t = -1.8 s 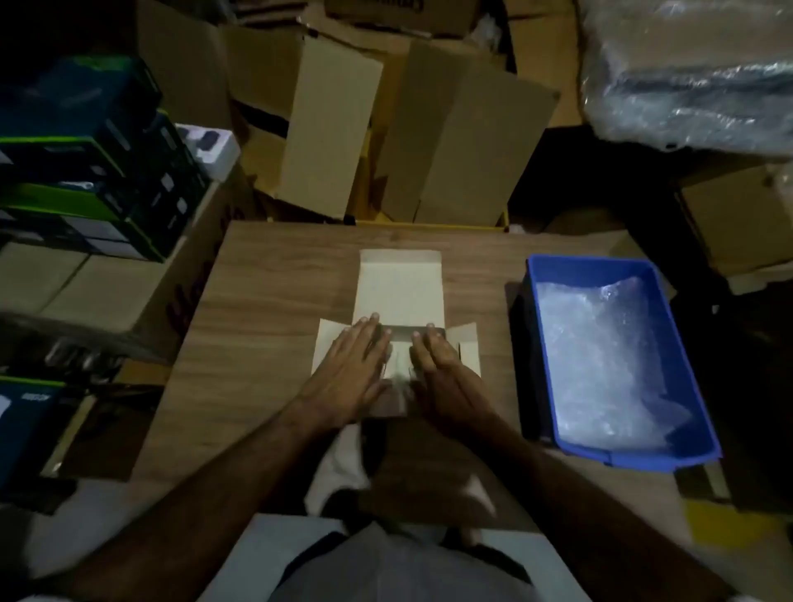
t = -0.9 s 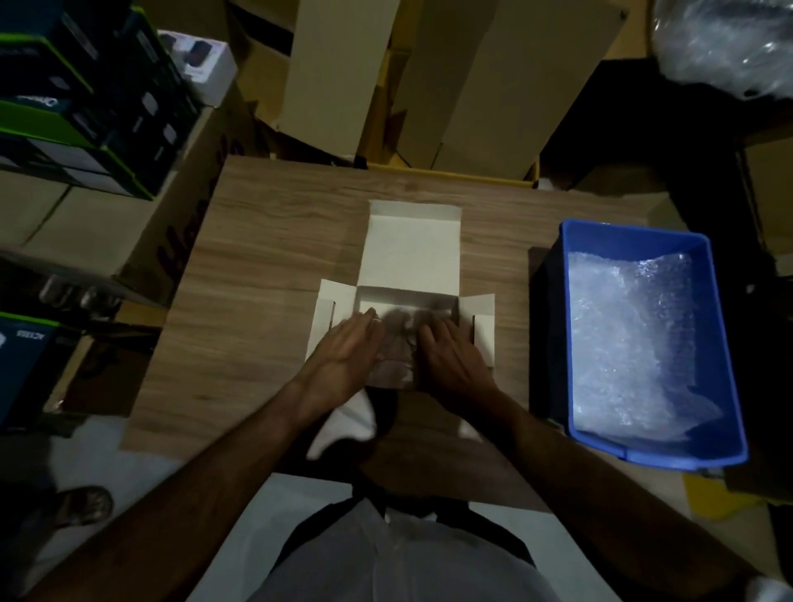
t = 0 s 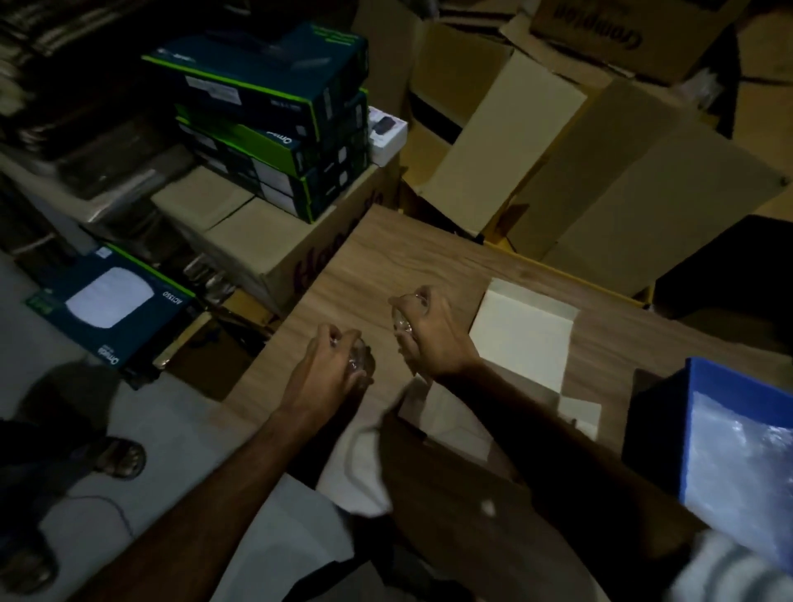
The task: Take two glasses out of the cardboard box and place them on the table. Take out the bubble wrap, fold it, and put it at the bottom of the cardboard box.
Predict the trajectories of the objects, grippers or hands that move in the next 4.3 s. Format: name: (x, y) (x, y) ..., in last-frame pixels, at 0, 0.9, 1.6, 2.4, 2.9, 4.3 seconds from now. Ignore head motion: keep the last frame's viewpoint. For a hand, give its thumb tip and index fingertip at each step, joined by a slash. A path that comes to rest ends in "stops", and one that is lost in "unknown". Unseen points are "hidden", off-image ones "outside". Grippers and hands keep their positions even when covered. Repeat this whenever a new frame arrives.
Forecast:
bubble wrap sheet: (741, 482) (741, 482) (741, 482) (741, 482) (784, 517) (537, 449)
left hand: (362, 375)/(357, 334) (373, 362)/(355, 320) (633, 465)/(634, 419) (679, 491)/(733, 447) (724, 570)/(753, 482) (490, 366)/(501, 388)
right hand: (400, 330)/(396, 296) (394, 344)/(398, 311) (684, 501)/(709, 465) (757, 546)/(750, 513) outside (623, 459)/(583, 427)

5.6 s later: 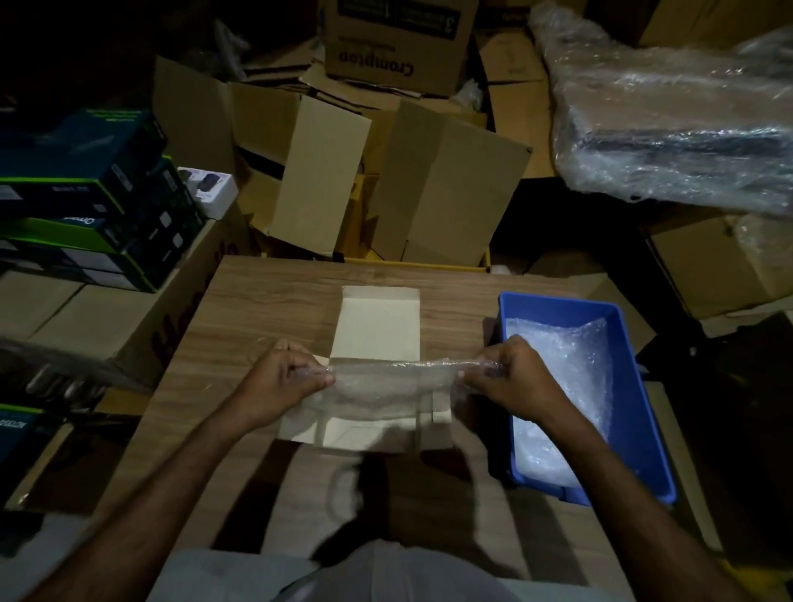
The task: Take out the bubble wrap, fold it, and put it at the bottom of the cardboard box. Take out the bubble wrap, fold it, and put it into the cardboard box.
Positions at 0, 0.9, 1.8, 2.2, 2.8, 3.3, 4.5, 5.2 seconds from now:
bubble wrap sheet: (390, 387) (380, 406) (378, 405) (371, 402) (367, 406) (369, 405) (380, 415) (380, 415)
left hand: (329, 381)/(327, 380) (364, 366)/(363, 357) (355, 396)/(339, 345) (354, 418)/(356, 376) (351, 414)/(353, 389) (350, 414)/(352, 395) (519, 408)/(529, 362) (525, 404)/(537, 357)
right hand: (459, 375)/(470, 383) (400, 380)/(420, 353) (390, 394)/(414, 353) (388, 419)/(393, 377) (384, 411)/(387, 404) (380, 431)/(382, 409) (562, 453)/(554, 407) (577, 419)/(562, 403)

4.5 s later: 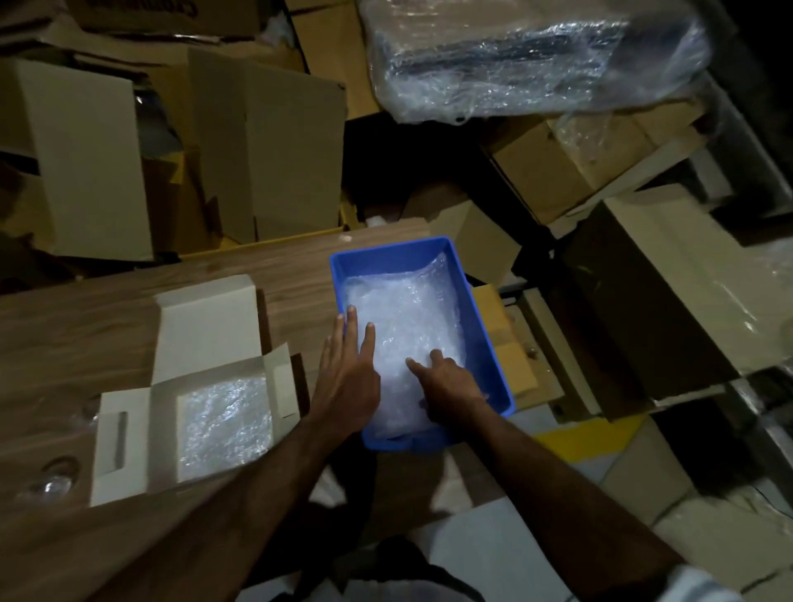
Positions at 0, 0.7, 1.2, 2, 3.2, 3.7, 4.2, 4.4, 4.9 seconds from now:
bubble wrap sheet: (404, 341) (404, 341) (408, 343) (230, 377) (192, 451) (173, 430) (195, 416) (201, 419) (224, 417)
left hand: (367, 373)/(367, 322) (370, 367)/(371, 316) (383, 360)/(376, 302) (156, 366)/(177, 354) (83, 424)/(74, 387) (59, 412)/(90, 419) (116, 419)/(80, 369) (155, 438)/(134, 385) (181, 456)/(166, 400)
right hand: (424, 400)/(411, 356) (424, 364)/(411, 353) (437, 371)/(429, 347) (280, 348)/(267, 346) (223, 396)/(216, 364) (201, 398)/(215, 395) (197, 420)/(236, 328) (224, 428)/(215, 365) (235, 438)/(230, 381)

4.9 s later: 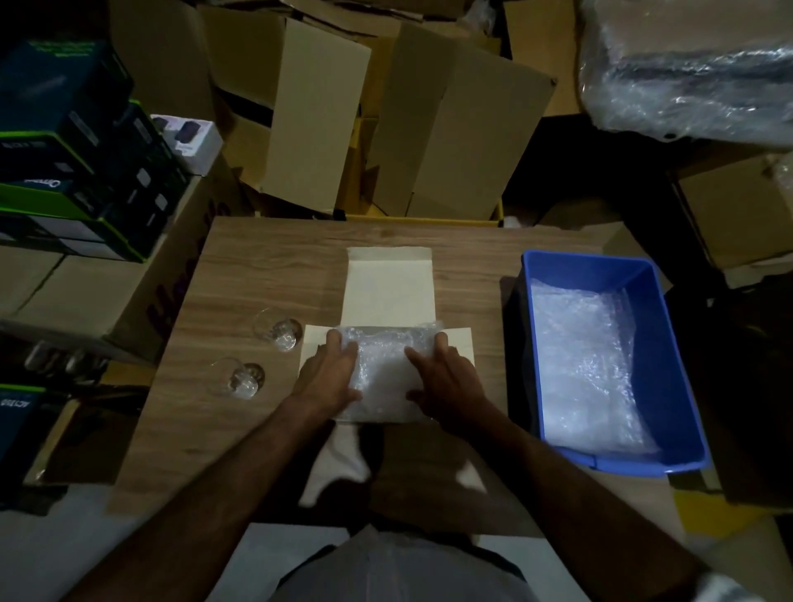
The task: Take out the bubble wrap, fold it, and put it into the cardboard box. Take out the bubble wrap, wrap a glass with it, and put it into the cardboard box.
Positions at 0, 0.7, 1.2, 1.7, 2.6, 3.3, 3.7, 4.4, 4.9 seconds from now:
bubble wrap sheet: (387, 372) (387, 371) (383, 371) (389, 371) (386, 389) stops
bubble wrap sheet: (586, 369) (586, 369) (586, 369) (586, 369) (586, 369) (586, 369) (585, 360) (650, 363) (528, 378)
left hand: (361, 396)/(355, 343) (371, 392)/(379, 352) (370, 391)/(360, 355) (368, 378)/(374, 347) (455, 363)/(451, 329) (536, 367)/(545, 316) (547, 368)/(551, 313) (606, 322)/(634, 300) (492, 295)/(528, 302)
right hand: (408, 395)/(411, 344) (405, 390)/(399, 360) (401, 382)/(399, 353) (402, 382)/(411, 357) (477, 389)/(491, 337) (575, 406)/(567, 372) (586, 387)/(568, 375) (654, 368)/(655, 338) (561, 348)/(609, 262)

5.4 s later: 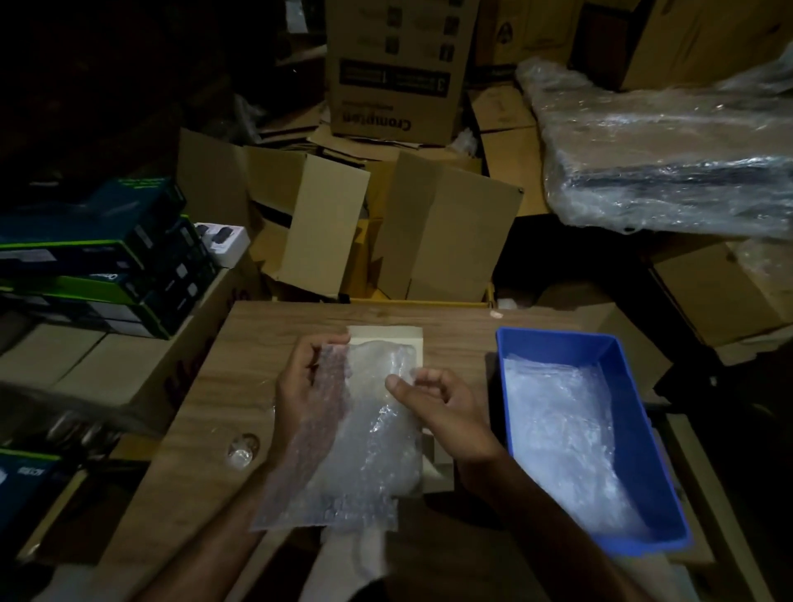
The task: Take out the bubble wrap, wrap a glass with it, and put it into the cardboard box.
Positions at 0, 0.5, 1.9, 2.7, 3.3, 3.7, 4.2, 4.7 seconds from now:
bubble wrap sheet: (353, 441) (354, 422) (379, 426) (379, 417) (379, 430) (381, 403) (383, 396) (388, 400)
left hand: (340, 346)/(347, 343) (316, 378)/(336, 372) (367, 409)/(358, 373) (360, 377)/(350, 356) (367, 405)/(362, 393) (351, 372)/(342, 351) (366, 411)/(361, 387) (356, 408)/(361, 393)
right hand: (391, 388)/(406, 376) (399, 397)/(378, 387) (405, 376)/(402, 349) (412, 400)/(433, 380) (408, 409)/(408, 400) (411, 384)/(432, 347) (406, 410)/(404, 382) (413, 390)/(413, 371)

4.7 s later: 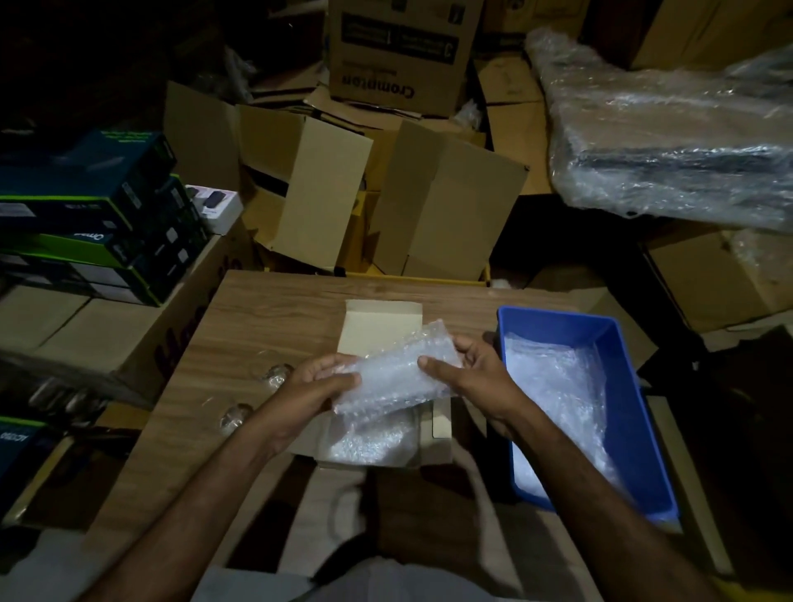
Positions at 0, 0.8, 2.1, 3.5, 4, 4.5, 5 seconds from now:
clear drinking glass: (274, 374) (274, 374) (274, 374) (313, 362) (344, 380) (357, 383) (385, 415)
bubble wrap sheet: (394, 374) (400, 393) (281, 393) (309, 355) (340, 376) (356, 380) (382, 410)
left hand: (360, 381)/(366, 365) (367, 384)/(383, 375) (275, 397)/(286, 378) (316, 377)/(311, 338) (358, 397)/(353, 350) (370, 403)/(351, 358) (353, 416)/(347, 371)
right hand: (421, 364)/(420, 346) (411, 382)/(403, 366) (292, 402)/(284, 378) (326, 356)/(313, 346) (363, 373)/(345, 375) (388, 396)/(367, 379) (396, 399)/(391, 400)

